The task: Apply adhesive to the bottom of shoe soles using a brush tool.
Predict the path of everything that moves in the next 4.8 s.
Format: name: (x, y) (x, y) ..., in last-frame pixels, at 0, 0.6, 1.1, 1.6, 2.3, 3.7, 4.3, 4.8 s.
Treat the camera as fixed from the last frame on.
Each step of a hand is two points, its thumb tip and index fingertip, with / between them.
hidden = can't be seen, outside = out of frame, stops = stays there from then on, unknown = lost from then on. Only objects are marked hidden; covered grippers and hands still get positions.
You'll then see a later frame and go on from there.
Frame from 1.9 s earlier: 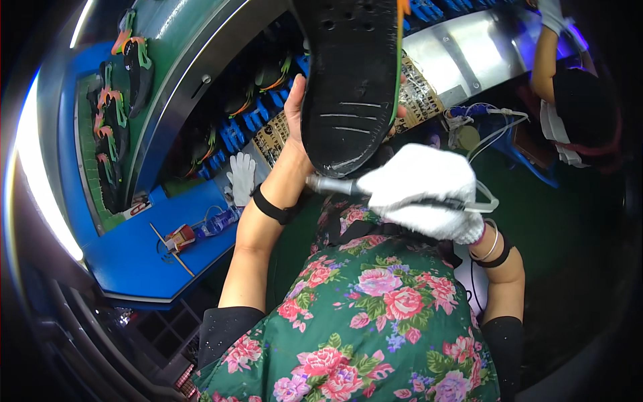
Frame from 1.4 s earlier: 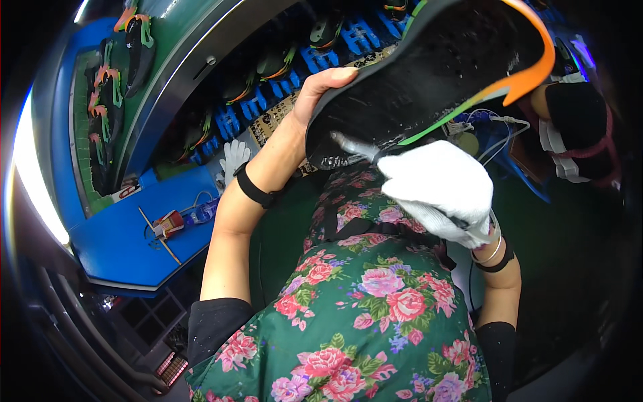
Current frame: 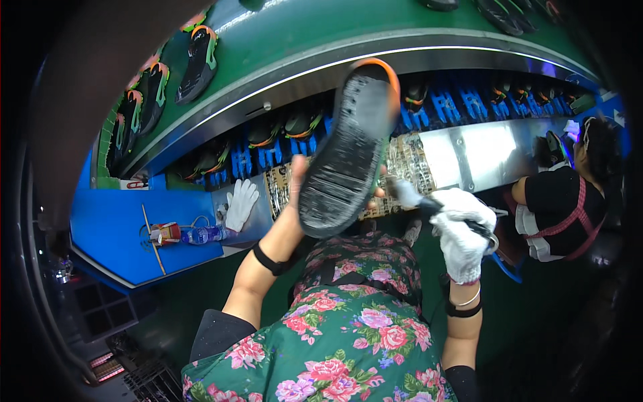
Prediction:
glue brush with feed tube: (427, 205) (404, 203) (437, 211) (438, 208) (452, 195) (407, 128) (357, 173) (375, 170)
black sole with orange-green trim: (349, 149) (246, 46) stops
black sole with orange-green trim: hidden outside outside outside (329, 64) (383, 190) (373, 182) (359, 185)
left hand: (290, 151)/(367, 144) (232, 68)/(264, 53) (286, 43)/(286, 36) (343, 33)/(323, 21) (242, 75)/(230, 67) (333, 175)/(394, 170) (326, 182)/(383, 172) (316, 177)/(372, 169)
right hand: (435, 222)/(441, 215) (414, 211)/(415, 197) (445, 216)/(446, 205) (446, 213)/(448, 204) (461, 202)/(463, 194) (399, 187)/(397, 163) (382, 227)/(373, 202) (375, 233)/(367, 216)

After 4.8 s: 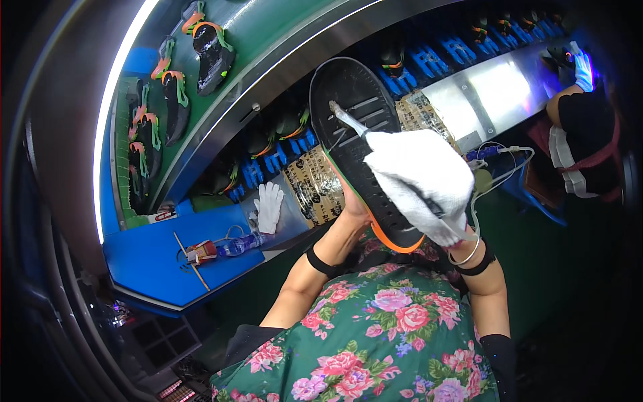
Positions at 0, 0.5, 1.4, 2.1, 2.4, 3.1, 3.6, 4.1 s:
glue brush with feed tube: (362, 131) (343, 180) (371, 179) (381, 189) (384, 190) (378, 199) (375, 191) (395, 191)
black sole with orange-green trim: (362, 153) (349, 152) (342, 136) (345, 119) (345, 113) (338, 107) (343, 106) (347, 107)
left hand: (322, 158)/(374, 135) (315, 164)/(376, 145) (297, 139)/(374, 136) (296, 121)/(376, 128) (301, 117)/(373, 122) (302, 116)/(367, 115) (290, 113)/(370, 110) (308, 110)/(375, 109)
right hand: (383, 197)/(366, 181) (369, 215)/(351, 203) (391, 214)/(381, 207) (399, 216)/(398, 208) (399, 217)/(395, 204) (400, 220)/(396, 205) (392, 226)/(389, 218) (409, 212)/(411, 203)

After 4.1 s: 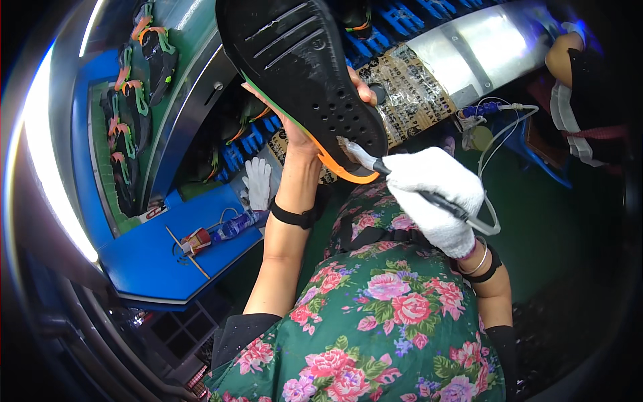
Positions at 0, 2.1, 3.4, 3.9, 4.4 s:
glue brush with feed tube: (378, 166) (395, 118) (377, 98) (353, 152) (368, 137)
black sole with orange-green trim: (301, 75) (368, 109) (363, 98) (339, 74) (314, 79)
left hand: (262, 85)/(343, 71) (325, 106)/(372, 94) (329, 109)/(399, 92) (303, 94)/(389, 59) (279, 89)/(357, 43)
right hand: (396, 189)/(397, 180) (416, 146)/(413, 133) (394, 154)/(381, 134) (387, 179)/(381, 170) (387, 190)/(378, 184)

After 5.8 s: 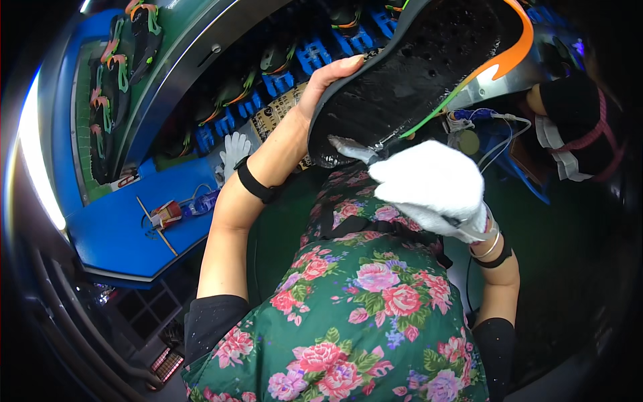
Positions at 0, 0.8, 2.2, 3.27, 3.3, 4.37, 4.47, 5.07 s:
glue brush with feed tube: (371, 157) (383, 86) (416, 121) (420, 99) (409, 101) (402, 33) (372, 67) (393, 50)
black sole with orange-green trim: (417, 78) (364, 95) (159, 6) stops
black sole with orange-green trim: hidden hidden hidden (329, 120) (338, 130) (408, 92) (402, 89) (397, 72)
left hand: (345, 56)/(381, 65) (325, 88)/(389, 92) (146, 52)/(101, 88) (238, 44)/(256, 47) (267, 49)/(282, 56) (335, 85)/(400, 68) (328, 92)/(389, 68) (323, 78)/(368, 47)
right hand: (388, 207)/(372, 197) (413, 111)/(410, 94) (431, 124)/(430, 110) (446, 118)/(448, 101) (430, 119)/(431, 101) (417, 111)/(403, 70) (412, 130)/(400, 97) (413, 129)/(407, 99)

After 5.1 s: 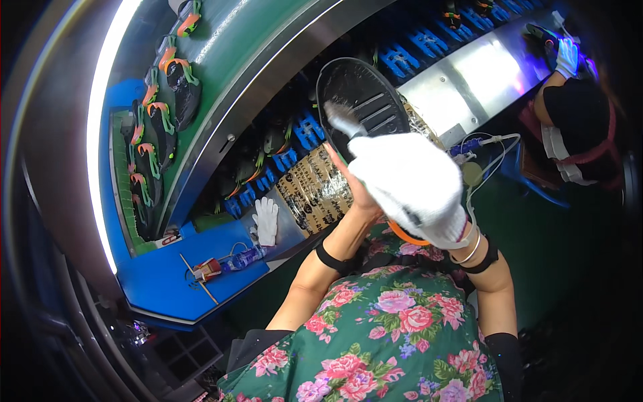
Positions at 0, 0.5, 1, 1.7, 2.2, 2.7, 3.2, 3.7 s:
glue brush with feed tube: (358, 134) (355, 166) (363, 167) (358, 192) (367, 191) (366, 200) stops
black sole with orange-green trim: (370, 146) (363, 142) (351, 145) (332, 132) (334, 128) (322, 125) (314, 118) (333, 111)
left hand: (323, 153)/(356, 117) (315, 149)/(373, 121) (297, 143)/(373, 128) (273, 140)/(357, 116) (271, 130)/(353, 101) (259, 132)/(345, 98) (249, 136)/(345, 101) (261, 129)/(350, 82)
right hand: (386, 192)/(372, 172) (386, 194)/(373, 177) (382, 202)/(371, 195) (381, 218)/(369, 215) (388, 215)/(382, 210) (387, 219)/(385, 212) (392, 222)/(390, 216) (391, 232)/(384, 227)

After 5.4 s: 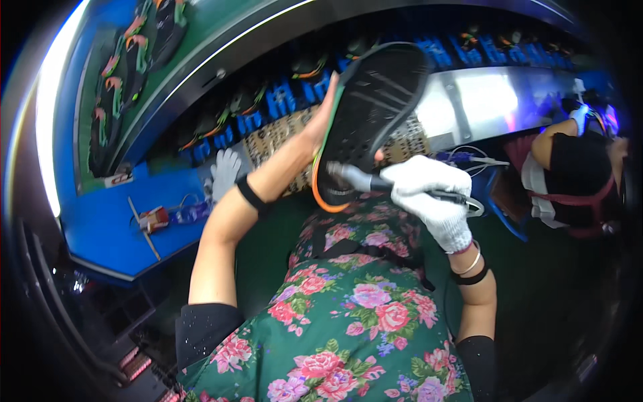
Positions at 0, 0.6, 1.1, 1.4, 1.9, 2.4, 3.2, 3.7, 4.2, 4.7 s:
glue brush with feed tube: (374, 183) (387, 151) (408, 107) (415, 93) (383, 132) (403, 120) (368, 178) (384, 166) (364, 191) (366, 188)
black sole with orange-green trim: (367, 119) (353, 133) (381, 140) (391, 143) (384, 130) (374, 105) (369, 85) (377, 82) (397, 96) (415, 98)
left hand: (333, 76)/(386, 100) (317, 124)/(358, 127) (324, 136)/(383, 134) (344, 140)/(394, 137) (351, 130)/(397, 131) (333, 99)/(406, 99) (331, 78)/(401, 66) (319, 74)/(407, 64) (333, 70)/(393, 89) (355, 72)/(395, 81)
right hand: (394, 195)/(395, 186) (396, 182)/(398, 171) (417, 152)/(417, 142) (412, 154)/(403, 134) (406, 173)/(402, 152) (405, 168)/(400, 153) (388, 213)/(386, 206) (395, 203)/(395, 194) (383, 224)/(374, 216) (383, 218)/(380, 209)

